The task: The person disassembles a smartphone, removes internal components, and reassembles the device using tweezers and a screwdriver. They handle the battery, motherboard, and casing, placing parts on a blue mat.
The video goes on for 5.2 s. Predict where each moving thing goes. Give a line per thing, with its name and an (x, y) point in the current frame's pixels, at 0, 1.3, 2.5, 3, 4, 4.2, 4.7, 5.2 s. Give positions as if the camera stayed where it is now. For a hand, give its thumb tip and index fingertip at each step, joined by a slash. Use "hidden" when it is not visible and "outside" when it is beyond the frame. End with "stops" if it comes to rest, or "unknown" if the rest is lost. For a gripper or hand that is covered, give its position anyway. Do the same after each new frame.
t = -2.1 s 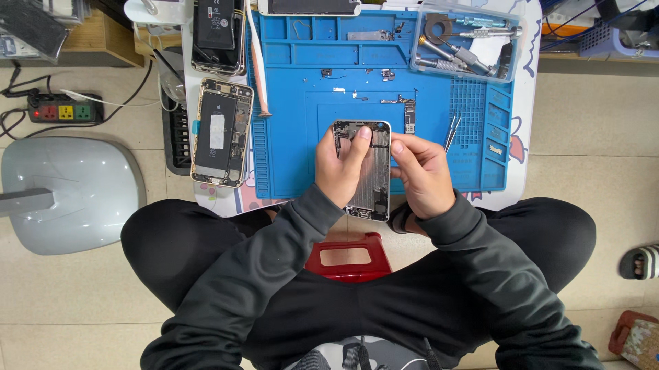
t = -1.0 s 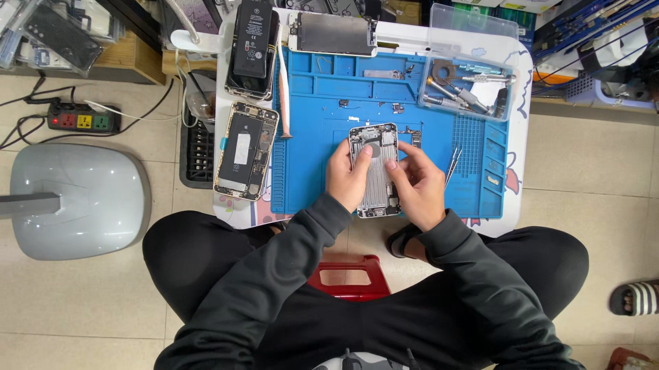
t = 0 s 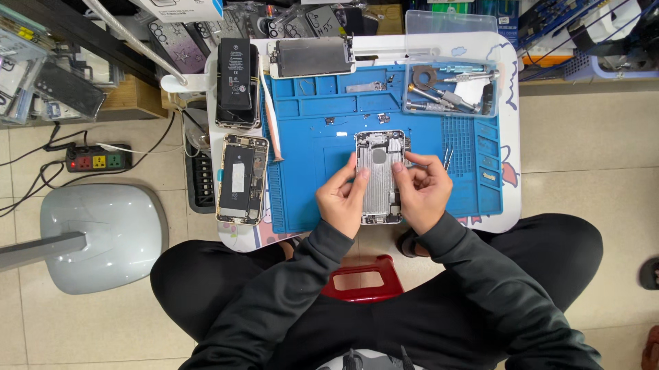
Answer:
silver phone rear housing: (380, 178) (394, 194) (380, 194) (380, 191) (348, 183) (356, 186) (356, 179) (361, 178)
left hand: (365, 174)/(352, 154) (381, 183)/(370, 173) (367, 185)/(358, 173) (367, 182)/(357, 169) (342, 187)/(324, 185) (328, 175)/(310, 169) (346, 198)/(329, 165) (343, 208)/(332, 156)
right hand: (398, 165)/(405, 155) (413, 183)/(422, 175) (398, 182)/(402, 173) (398, 178)/(405, 171) (364, 211)/(364, 168) (376, 208)/(366, 170) (375, 202)/(366, 168) (433, 155)/(427, 147)

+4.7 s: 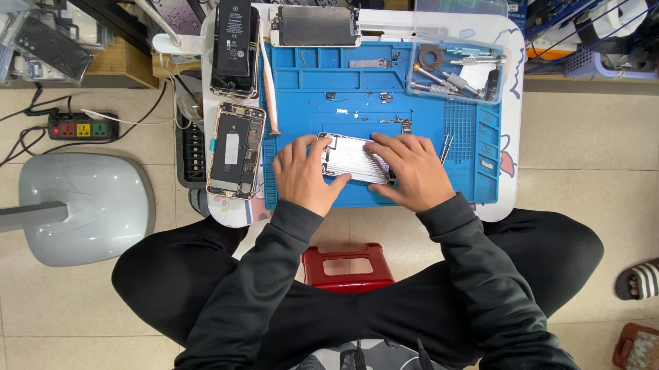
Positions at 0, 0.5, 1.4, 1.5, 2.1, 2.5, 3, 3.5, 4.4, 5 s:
phone motherboard: (406, 127) (406, 127) (412, 139) (412, 139) (413, 140) (417, 149) (392, 165) (391, 152) (330, 126) (335, 129)
curved metal tweezers: (446, 149) (446, 149) (446, 149) (446, 149) (446, 149) (446, 149) (446, 149) (451, 157) (400, 116) (395, 122)
left hand: (344, 178)/(329, 143) (341, 188)/(333, 133) (337, 181)/(334, 133) (336, 180)/(334, 132) (334, 178)/(335, 131) (334, 175)/(335, 130) (374, 155)/(389, 151) (380, 156)/(385, 153) (338, 130)/(333, 118) (344, 133)/(341, 121)
right hand: (374, 184)/(367, 147) (437, 137)/(432, 128) (412, 160)/(416, 116) (411, 160)/(416, 118) (414, 164)/(418, 121) (419, 155)/(418, 143) (395, 171)/(391, 150) (448, 145)/(454, 142) (400, 117)/(394, 117) (393, 120)/(388, 120)

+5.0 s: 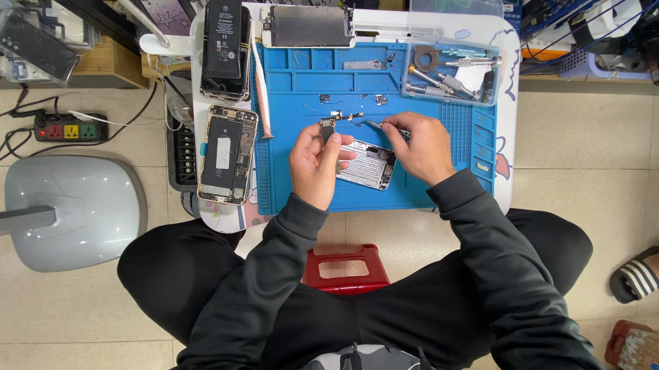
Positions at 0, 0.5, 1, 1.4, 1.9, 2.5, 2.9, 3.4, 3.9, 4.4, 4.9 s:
phone motherboard: (328, 135) (327, 136) (341, 142) (331, 139) (350, 152) (350, 147) (359, 149) (364, 156) stops
curved metal tweezers: (389, 128) (400, 131) (398, 151) (410, 140) (416, 151) (419, 152) (439, 139) (427, 144) (425, 145) stops
small black flex cable: (358, 124) (363, 123) (364, 133) (361, 131) (381, 152) (379, 151) (405, 144) (389, 151) stops
left hand: (337, 138)/(335, 126) (355, 141)/(333, 121) (375, 147)/(354, 125) (368, 141)/(346, 125) (377, 157)/(362, 133) (379, 156)/(361, 125) (373, 147)/(374, 136) (376, 151)/(383, 155) (379, 149)/(385, 149) (377, 152)/(381, 150) (385, 151)/(386, 148)
right hand: (388, 124)/(383, 124) (398, 125)/(390, 126) (400, 149)/(391, 150) (418, 139)/(404, 142) (378, 162)/(389, 153) (389, 150)/(391, 153) (411, 142)/(413, 145) (393, 150)/(398, 155) stops

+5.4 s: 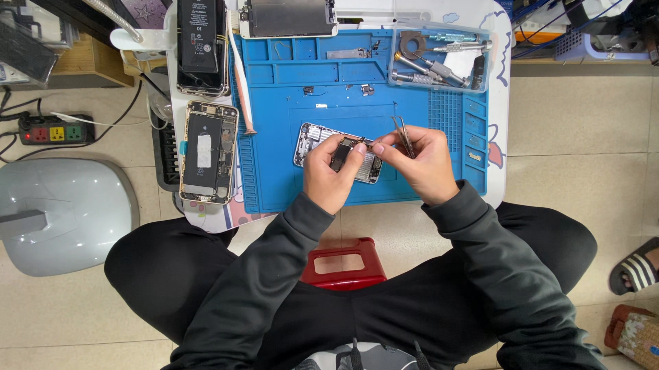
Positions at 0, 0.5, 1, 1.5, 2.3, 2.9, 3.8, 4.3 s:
curved metal tweezers: (405, 138) (405, 136) (402, 135) (402, 135) (417, 136) (410, 136) (411, 136) (393, 161)
left hand: (364, 143)/(366, 143) (363, 144)/(365, 145) (362, 145)/(364, 145) (362, 145)/(363, 149) (359, 145)/(362, 151) (358, 144)/(361, 150) (355, 142)/(359, 149) (356, 146)/(361, 159)
right hand: (371, 145)/(377, 147) (373, 146)/(378, 147) (374, 142)/(379, 148) (375, 142)/(380, 146) (385, 137)/(383, 137) (378, 139)/(379, 144) (381, 139)/(384, 142) (373, 151)/(369, 144)

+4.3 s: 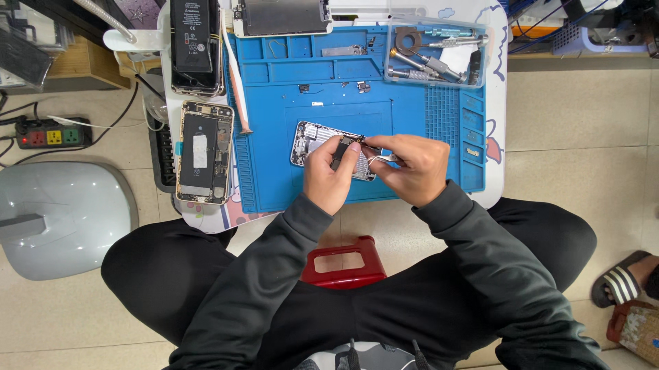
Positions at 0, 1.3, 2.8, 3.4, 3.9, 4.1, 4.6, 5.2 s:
phone motherboard: (341, 150) (339, 153) (338, 140) (341, 128) (351, 124) (362, 114) (355, 127) (349, 148)
curved metal tweezers: (389, 158) (380, 154) (427, 124) (410, 148) stops
left hand: (353, 144)/(358, 157) (351, 141)/(358, 164) (341, 152)/(345, 132) (357, 162)/(335, 115) (371, 187)/(350, 126) (339, 163)/(327, 138) (320, 164)/(288, 171) (314, 160)/(302, 175)
right hand: (370, 148)/(365, 142) (367, 148)/(369, 145) (421, 114)/(427, 104) (348, 149)/(353, 132) (351, 143)/(355, 128) (361, 135)/(365, 124) (358, 141)/(367, 133) (354, 161)/(364, 153)

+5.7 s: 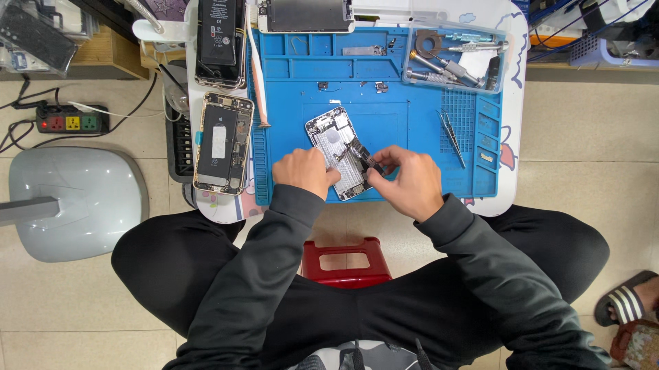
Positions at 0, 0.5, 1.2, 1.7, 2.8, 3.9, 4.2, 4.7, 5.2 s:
silver phone rear housing: (341, 153) (357, 155) (370, 154) stops
phone motherboard: (362, 157) (369, 156) (412, 137) (406, 129) (387, 146) (391, 137) (385, 138) stops
left hand: (326, 170)/(317, 179) (335, 171)/(328, 173) (361, 155)/(353, 149) (378, 155)/(379, 150) (377, 139)/(377, 131) (359, 147)/(360, 126) (361, 149)/(364, 129) (362, 149)/(365, 123) (362, 150)/(362, 128)
right hand: (368, 168)/(377, 162) (379, 172)/(386, 170) (393, 140)/(394, 140) (396, 144)/(398, 138) (390, 144)/(384, 134) (397, 121)/(394, 105) (391, 125)/(387, 110) (389, 127)/(384, 113) (390, 129)/(386, 115)

